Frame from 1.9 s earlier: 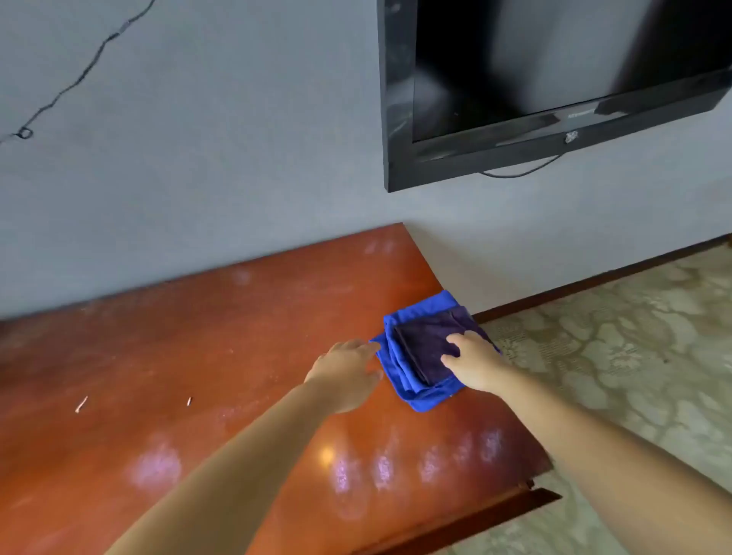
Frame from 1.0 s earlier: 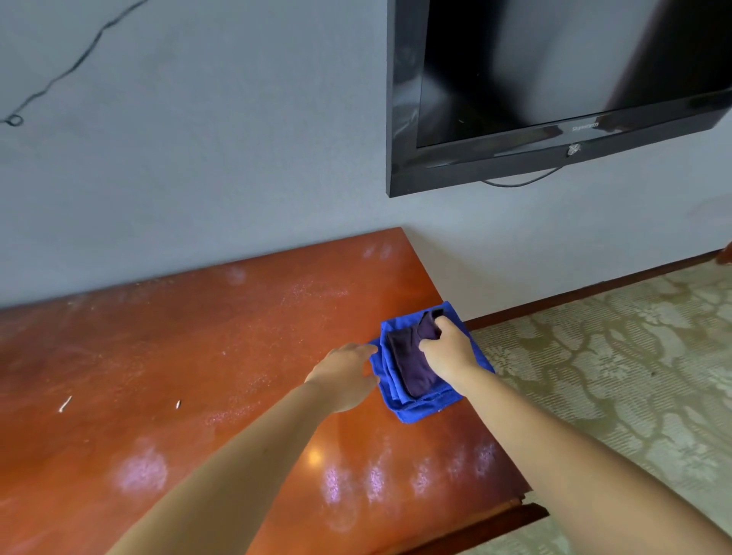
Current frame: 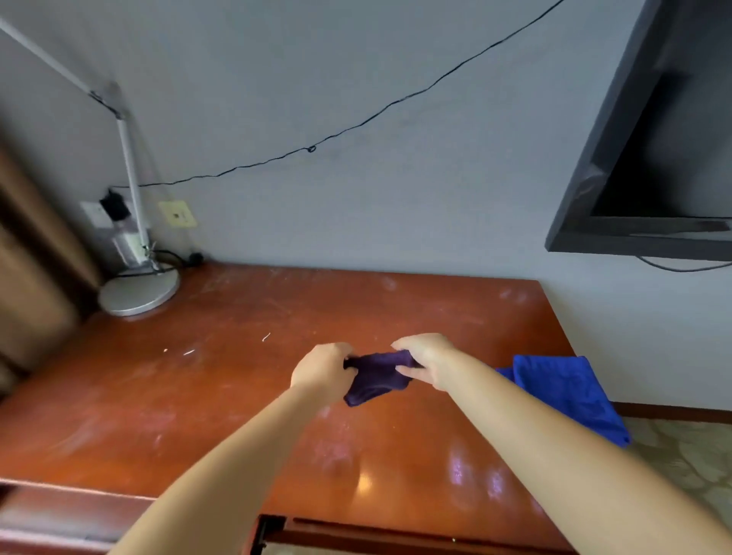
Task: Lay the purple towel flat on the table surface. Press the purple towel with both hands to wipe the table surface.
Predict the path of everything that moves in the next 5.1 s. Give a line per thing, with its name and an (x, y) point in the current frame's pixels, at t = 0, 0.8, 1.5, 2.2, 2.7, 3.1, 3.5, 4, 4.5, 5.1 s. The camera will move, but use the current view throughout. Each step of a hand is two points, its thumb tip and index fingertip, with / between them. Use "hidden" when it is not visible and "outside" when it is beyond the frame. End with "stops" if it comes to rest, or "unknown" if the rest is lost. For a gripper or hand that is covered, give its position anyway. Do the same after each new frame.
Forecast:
purple towel: (379, 374) (107, 406) (56, 378) (40, 396) (51, 385) (97, 342) (83, 354) (102, 338) (80, 358) (86, 355)
left hand: (345, 366)/(354, 362) (68, 393)/(86, 387) (1, 376)/(27, 369) outside/(13, 415) (37, 390)/(52, 367) (79, 344)/(90, 326) (68, 359)/(80, 338) (87, 340)/(98, 320) (67, 365)/(79, 342) (69, 359)/(82, 338)
right hand: (389, 350)/(395, 343) (128, 394)/(130, 394) (71, 361)/(72, 362) (39, 403)/(47, 405) (28, 390)/(71, 367) (89, 347)/(109, 326) (65, 357)/(97, 338) (90, 344)/(113, 323) (55, 363)/(93, 344) (74, 361)/(98, 340)

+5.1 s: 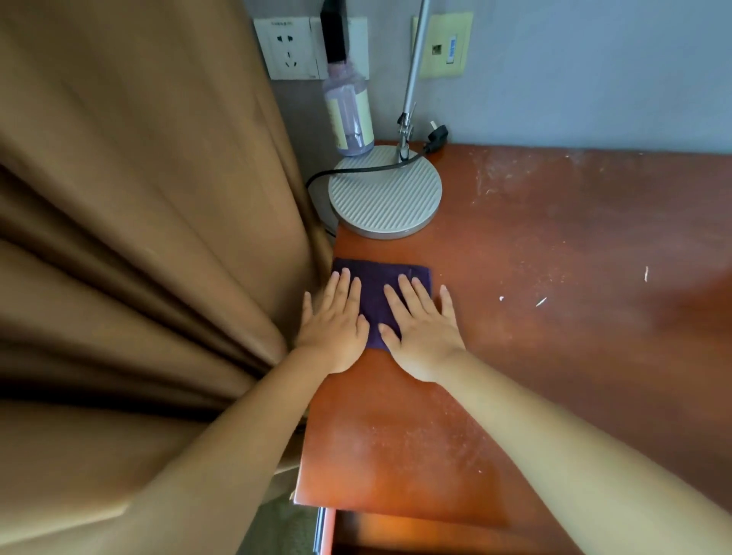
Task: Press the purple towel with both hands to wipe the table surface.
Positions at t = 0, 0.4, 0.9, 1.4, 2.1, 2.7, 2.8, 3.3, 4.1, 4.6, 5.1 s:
purple towel: (379, 303) (374, 335) (371, 373) (370, 357) (365, 404) (363, 435) (362, 436) (365, 421) (368, 429) (379, 439) (419, 456)
left hand: (360, 310)/(353, 275) (354, 344)/(348, 303) (352, 395)/(339, 345) (354, 370)/(343, 328) (345, 433)/(334, 373) (344, 470)/(335, 401) (345, 469)/(336, 400) (346, 455)/(340, 390) (354, 451)/(341, 398) (363, 460)/(353, 407) (402, 476)/(392, 419)
right hand: (382, 318)/(388, 279) (378, 352)/(380, 306) (381, 395)/(387, 347) (374, 375)/(383, 329) (368, 427)/(375, 370) (360, 500)/(374, 405) (358, 499)/(372, 405) (365, 484)/(366, 393) (372, 473)/(374, 403) (386, 484)/(389, 412) (423, 510)/(427, 428)

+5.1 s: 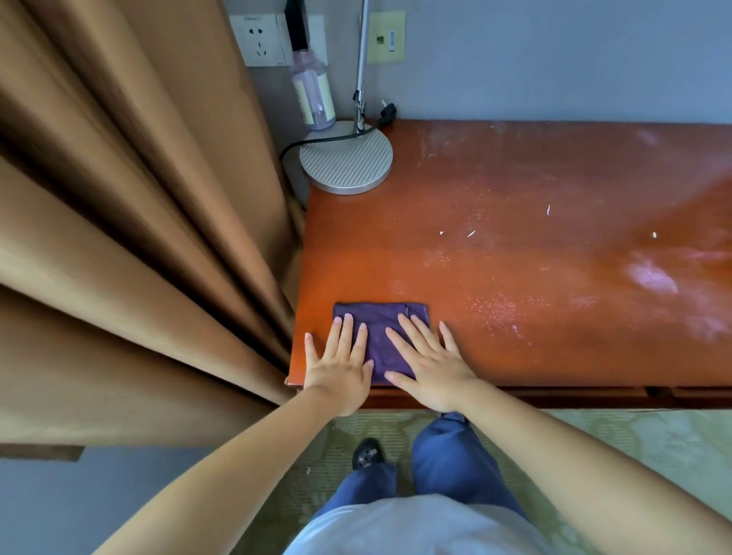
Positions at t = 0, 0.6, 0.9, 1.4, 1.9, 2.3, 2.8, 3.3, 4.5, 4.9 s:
purple towel: (381, 342) (398, 337) (410, 317) (431, 318) (436, 317) (455, 331) (470, 332) (486, 335) (478, 287) (479, 308)
left hand: (369, 358)/(360, 322) (392, 350)/(381, 315) (399, 329)/(391, 296) (421, 327)/(414, 295) (426, 331)/(419, 300) (447, 344)/(441, 310) (461, 347)/(455, 313) (478, 351)/(471, 316) (473, 302)/(458, 275) (474, 326)/(455, 297)
right hand: (384, 372)/(387, 324) (404, 362)/(408, 316) (418, 341)/(418, 298) (438, 325)/(442, 292) (441, 326)/(447, 293) (460, 335)/(471, 305) (483, 341)/(487, 310) (497, 344)/(499, 313) (484, 295)/(481, 263) (485, 317)/(480, 280)

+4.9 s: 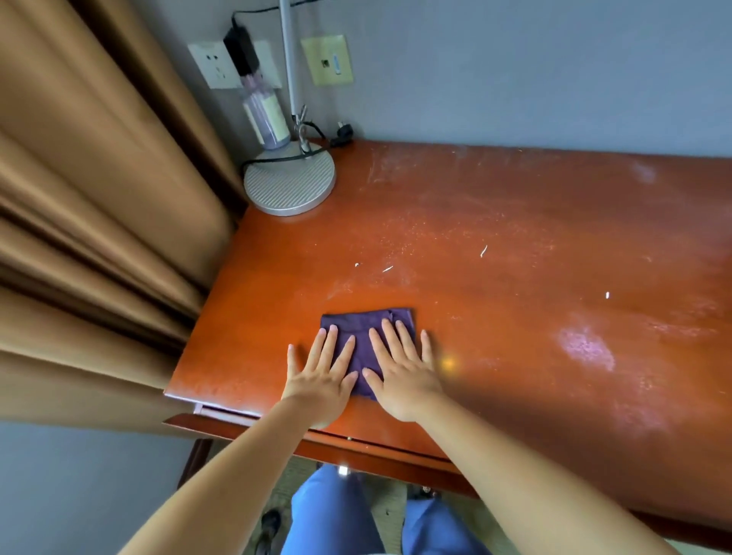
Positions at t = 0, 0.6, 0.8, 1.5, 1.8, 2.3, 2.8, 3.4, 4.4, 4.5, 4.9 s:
purple towel: (366, 351) (358, 313) (342, 339) (323, 292) (326, 305) (354, 277) (371, 303) (374, 287) (352, 260) (345, 270) (328, 286)
left hand: (355, 370)/(349, 335) (347, 327)/(343, 296) (333, 359)/(328, 326) (311, 311)/(312, 279) (313, 325)/(316, 291) (335, 288)/(341, 260) (360, 319)/(361, 287) (361, 302)/(364, 273) (333, 272)/(338, 246) (328, 283)/(331, 255) (317, 301)/(318, 272)
right hand: (365, 362)/(374, 322) (357, 323)/(367, 289) (338, 354)/(349, 317) (316, 302)/(332, 274) (321, 317)/(336, 284) (346, 287)/(364, 259) (368, 315)/(384, 282) (368, 300)/(388, 274) (342, 272)/(363, 245) (337, 281)/(356, 252) (320, 294)/(339, 265)

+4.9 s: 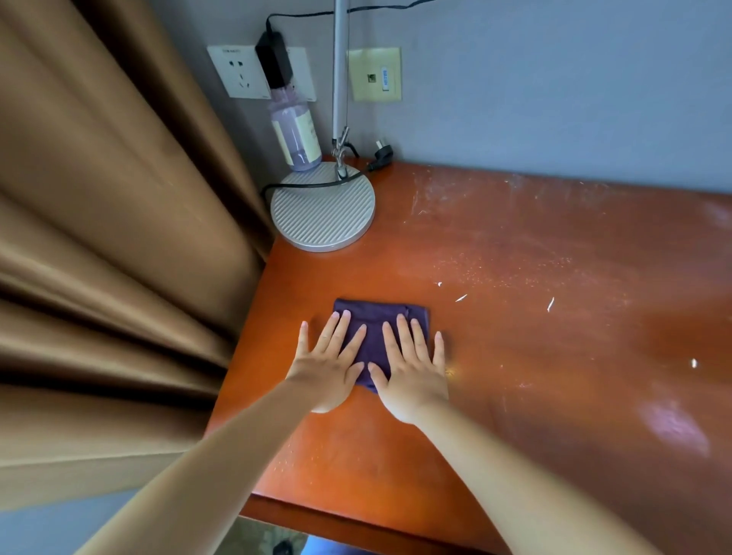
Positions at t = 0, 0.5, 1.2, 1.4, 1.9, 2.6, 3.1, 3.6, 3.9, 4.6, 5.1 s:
purple towel: (379, 343) (433, 307) (457, 306) (459, 283) (437, 333) (459, 279) (432, 317) (412, 260) (428, 242) (430, 257) (438, 202)
left hand: (364, 360)/(363, 322) (414, 319)/(416, 286) (444, 317)/(441, 285) (445, 292)/(444, 262) (420, 351)/(418, 315) (439, 281)/(447, 253) (415, 331)/(414, 296) (399, 268)/(398, 238) (414, 245)/(415, 218) (419, 267)/(420, 237) (427, 209)/(428, 184)
right hand: (376, 361)/(389, 318) (426, 319)/(446, 286) (455, 317)/(471, 281) (456, 295)/(473, 262) (439, 352)/(450, 311) (452, 291)/(473, 261) (433, 335)/(447, 293) (411, 275)/(422, 239) (426, 255)/(442, 222) (430, 275)/(441, 238) (435, 217)/(449, 185)

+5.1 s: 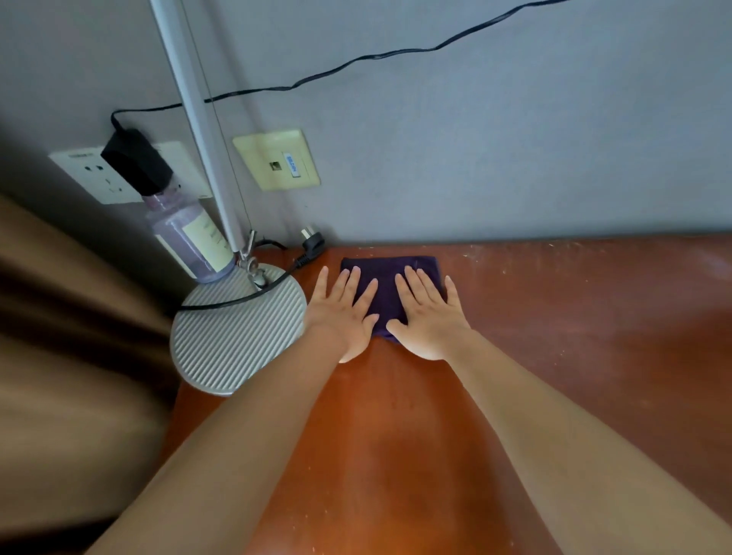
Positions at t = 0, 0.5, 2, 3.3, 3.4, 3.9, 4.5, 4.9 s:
purple towel: (389, 295) (396, 330) (381, 310) (362, 315) (357, 299) (364, 312) (405, 356) (434, 280)
left hand: (377, 308)/(372, 273) (377, 347)/(374, 307) (363, 317)/(348, 283) (352, 322)/(330, 288) (348, 303)/(327, 271) (355, 317)/(333, 284) (396, 367)/(373, 327) (424, 283)/(408, 251)
right hand: (388, 315)/(399, 270) (395, 355)/(406, 304) (379, 321)/(389, 280) (363, 328)/(368, 286) (359, 311)/(364, 272) (367, 323)/(374, 284) (409, 370)/(414, 323) (437, 289)/(446, 254)

